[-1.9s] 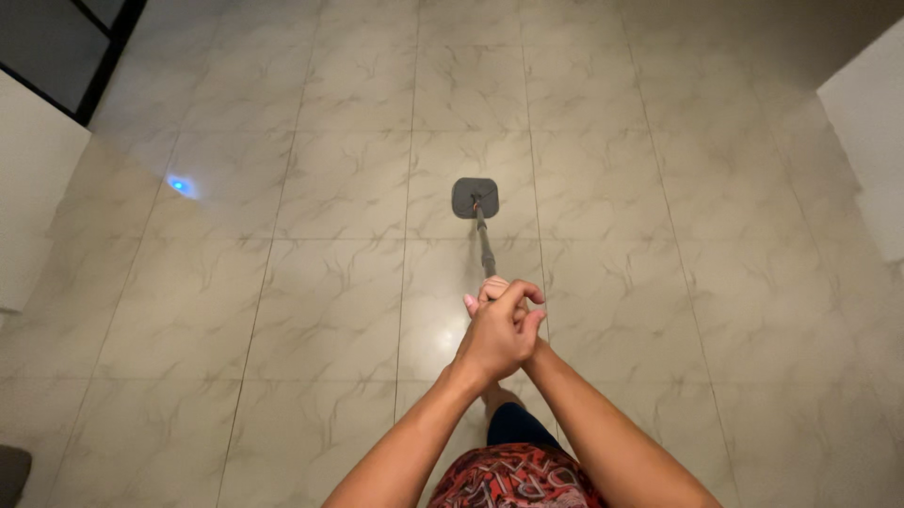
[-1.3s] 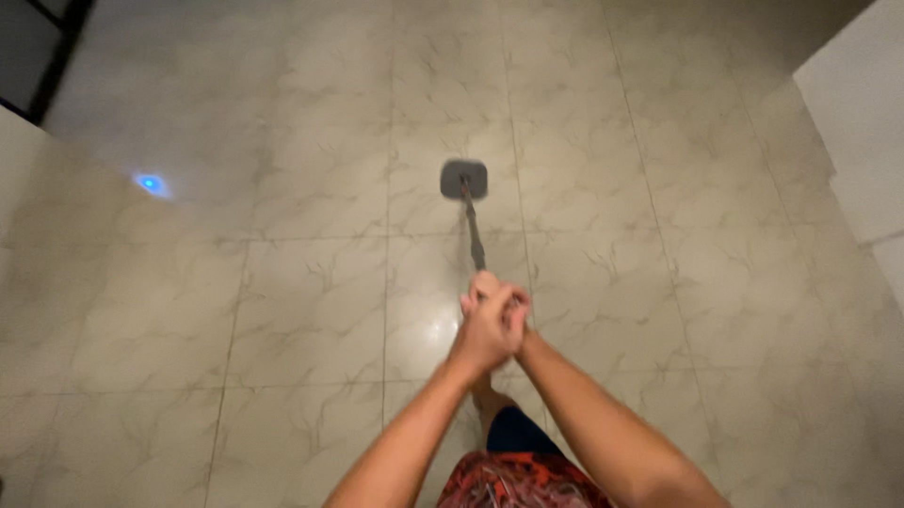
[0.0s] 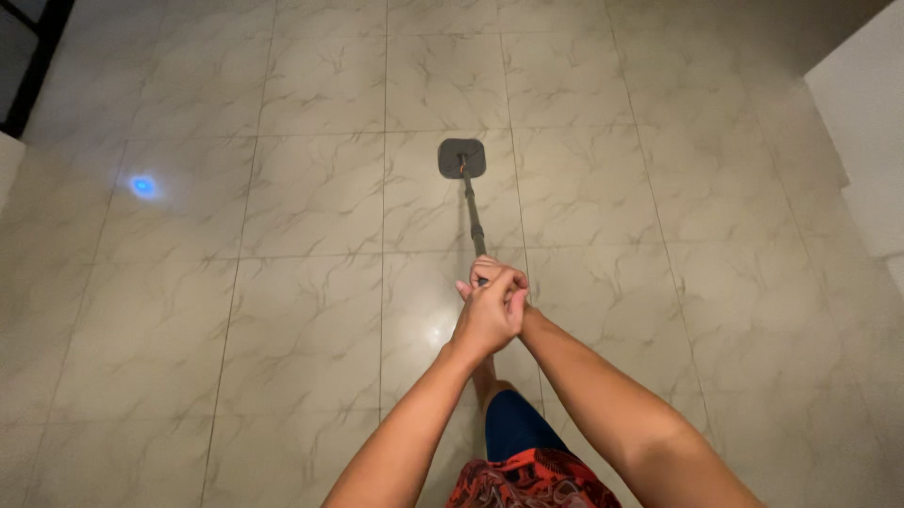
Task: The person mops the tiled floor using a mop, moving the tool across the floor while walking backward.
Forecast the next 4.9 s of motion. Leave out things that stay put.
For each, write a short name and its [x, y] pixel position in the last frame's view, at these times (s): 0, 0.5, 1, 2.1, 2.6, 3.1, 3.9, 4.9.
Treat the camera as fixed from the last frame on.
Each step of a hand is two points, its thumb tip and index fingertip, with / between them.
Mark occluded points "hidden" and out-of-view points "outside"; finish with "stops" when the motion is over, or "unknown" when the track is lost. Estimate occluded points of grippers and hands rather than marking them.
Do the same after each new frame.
gray flat mop with long handle: [466, 178] [475, 168] [485, 235] [493, 178] [487, 210] [497, 272] [484, 164] [554, 272]
left hand: [520, 292]/[521, 283] [532, 286]/[529, 278] [536, 344]/[533, 334] [536, 309]/[537, 300] [549, 325]/[546, 310] [581, 385]/[575, 367] [537, 285]/[535, 273] [629, 445]/[632, 433]
right hand: [454, 287]/[476, 282] [463, 283]/[488, 279] [465, 322]/[488, 332] [469, 289]/[492, 294] [469, 306]/[492, 309] [489, 362]/[513, 371] [468, 285]/[488, 285] [535, 389]/[558, 397]

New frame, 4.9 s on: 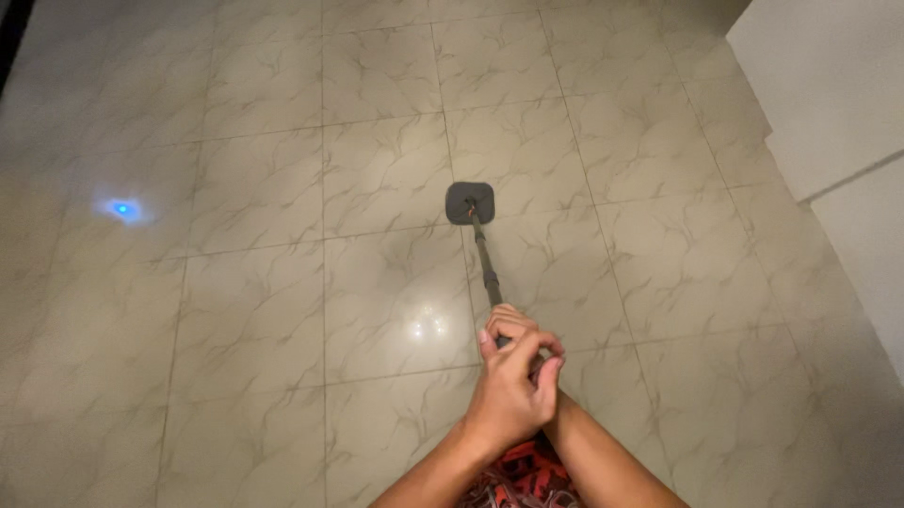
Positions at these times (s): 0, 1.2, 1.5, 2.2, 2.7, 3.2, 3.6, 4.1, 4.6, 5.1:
gray flat mop with long handle: [476, 223] [520, 195] [543, 231] [508, 177] [496, 158] [531, 181] [539, 223] [544, 156] [551, 148] [573, 201]
left hand: [553, 365]/[553, 353] [588, 258]/[579, 245] [640, 275]/[616, 265] [572, 264]/[575, 245] [566, 229]/[561, 216] [602, 256]/[589, 247] [632, 281]/[617, 272] [613, 266]/[616, 255] [614, 251]/[616, 233] [662, 315]/[664, 308]
right hand: [475, 334]/[495, 337] [512, 257]/[515, 265] [535, 279]/[530, 288] [523, 258]/[504, 276] [509, 258]/[501, 290] [525, 278]/[522, 281] [520, 297]/[536, 293] [541, 279]/[565, 277] [544, 261]/[569, 258] [559, 299]/[590, 296]

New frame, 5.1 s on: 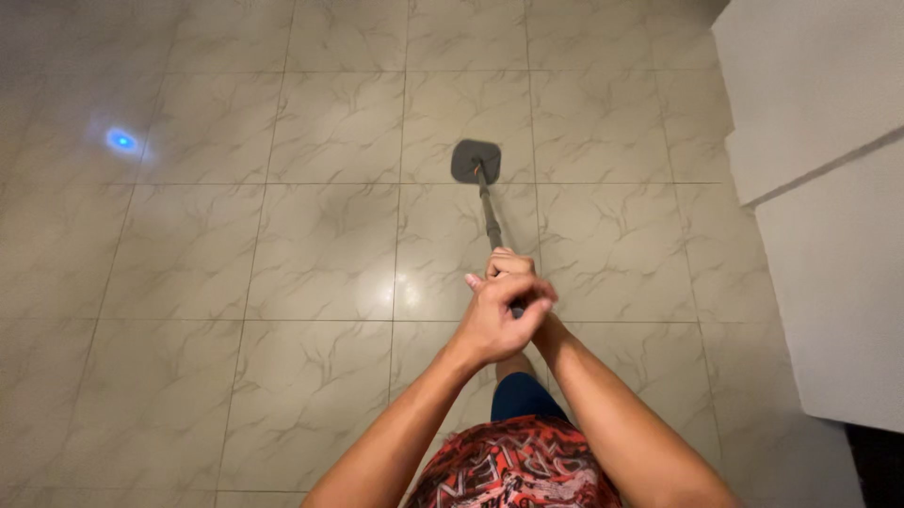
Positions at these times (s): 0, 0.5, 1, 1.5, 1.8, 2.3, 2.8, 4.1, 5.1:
gray flat mop with long handle: [482, 181] [477, 199] [480, 183] [479, 170] [479, 195] [477, 175] [474, 122] [512, 178] [512, 166]
left hand: [546, 304]/[550, 298] [541, 310]/[523, 320] [543, 288]/[525, 301] [535, 260]/[521, 270] [554, 281]/[539, 294] [537, 302]/[521, 312] [539, 245]/[525, 254] [570, 305]/[577, 291] [580, 292]/[575, 280]
right hand: [467, 279]/[495, 279] [474, 287]/[498, 289] [474, 275]/[494, 272] [470, 256]/[490, 256] [470, 276]/[495, 270] [470, 286]/[495, 287] [472, 244]/[498, 241] [502, 280]/[522, 287] [500, 286]/[527, 283]

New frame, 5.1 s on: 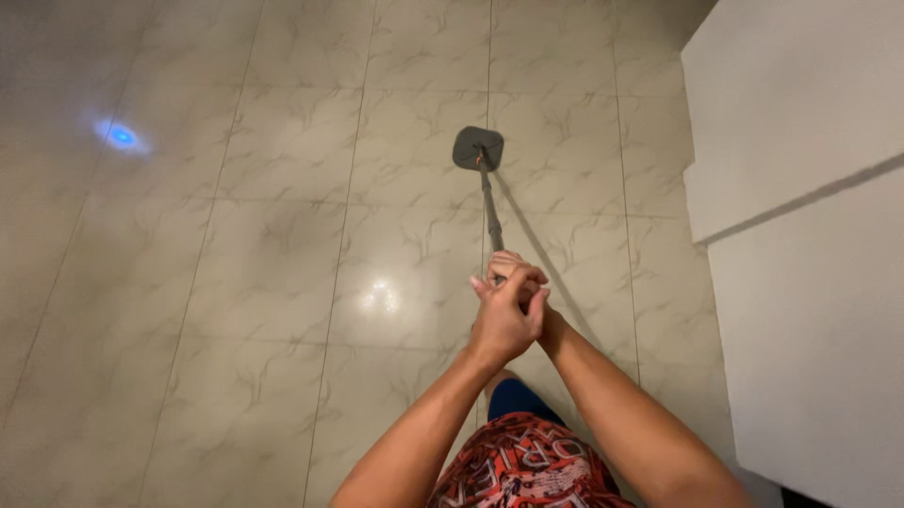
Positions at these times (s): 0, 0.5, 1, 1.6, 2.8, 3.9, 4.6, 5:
gray flat mop with long handle: [483, 169] [504, 211] [507, 183] [500, 130] [467, 192] [453, 172] [434, 197] [425, 168]
left hand: [544, 294]/[540, 282] [556, 305]/[553, 287] [571, 306]/[577, 299] [550, 257]/[554, 243] [528, 302]/[530, 292] [515, 281]/[516, 271] [505, 279]/[504, 271] [491, 275]/[491, 264]
right hand: [470, 286]/[496, 284] [483, 296]/[504, 300] [499, 291]/[517, 286] [484, 256]/[497, 237] [467, 293]/[483, 293] [448, 274]/[468, 267] [433, 290]/[462, 290] [427, 281]/[451, 271]

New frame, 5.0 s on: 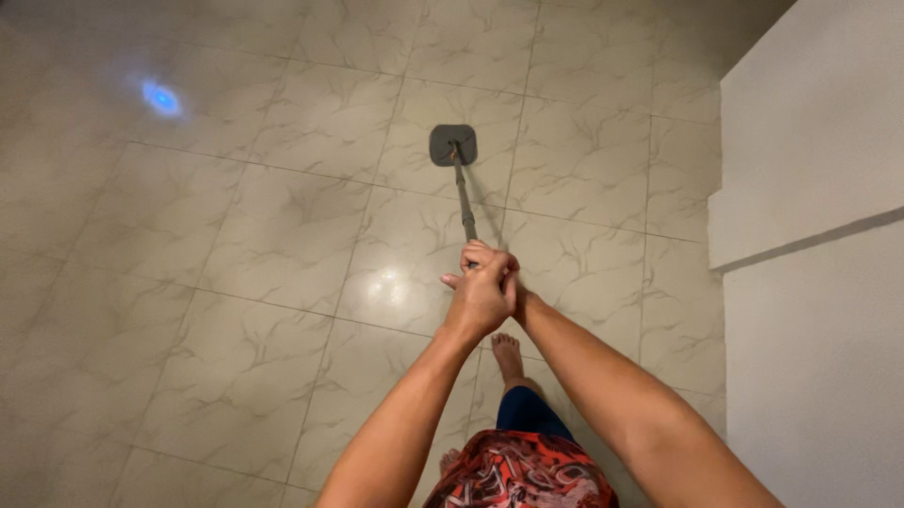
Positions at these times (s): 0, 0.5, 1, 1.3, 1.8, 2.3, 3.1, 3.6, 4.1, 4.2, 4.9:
gray flat mop with long handle: [458, 165] [424, 200] [388, 179] [390, 194] [405, 209] [431, 204] [476, 193] [546, 229] [542, 213] [538, 195] [537, 159]
left hand: [512, 278]/[513, 266] [487, 294]/[488, 283] [462, 261]/[458, 254] [468, 267]/[465, 258] [492, 288]/[491, 278] [489, 289]/[486, 283] [512, 321]/[508, 308] [591, 326]/[590, 314] [589, 355]/[594, 346] [586, 329]/[587, 319] [580, 295]/[580, 285]
right hand: [446, 277]/[471, 270] [408, 314]/[443, 299] [391, 269]/[415, 271] [396, 285]/[421, 289] [423, 292]/[441, 295] [434, 298]/[449, 298] [450, 319]/[479, 307] [514, 296]/[526, 307] [524, 305]/[538, 319] [517, 292]/[532, 303] [511, 278]/[535, 274]

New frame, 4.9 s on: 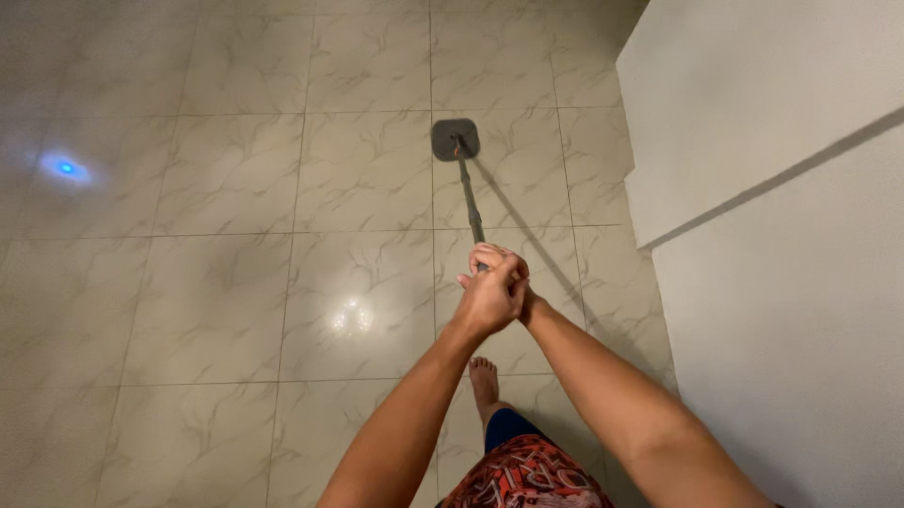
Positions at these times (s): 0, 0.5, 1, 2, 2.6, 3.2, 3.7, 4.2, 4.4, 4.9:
gray flat mop with long handle: [462, 159] [493, 201] [495, 213] [496, 156] [531, 200] [536, 163] [525, 151] [557, 187] [567, 205] [563, 187]
left hand: [523, 282]/[521, 272] [554, 303]/[548, 288] [573, 341]/[572, 324] [547, 285]/[545, 271] [595, 305]/[589, 289] [583, 290]/[583, 279] [577, 273]/[576, 262] [614, 294]/[609, 281] [636, 308]/[629, 291] [627, 324]/[628, 311]
right hand: [458, 277]/[480, 269] [476, 279]/[496, 287] [495, 307]/[511, 311] [475, 285]/[504, 278] [506, 286]/[536, 291] [509, 268]/[530, 271] [505, 262]/[533, 262] [532, 275]/[558, 283] [542, 280]/[567, 292] [551, 288]/[568, 304]

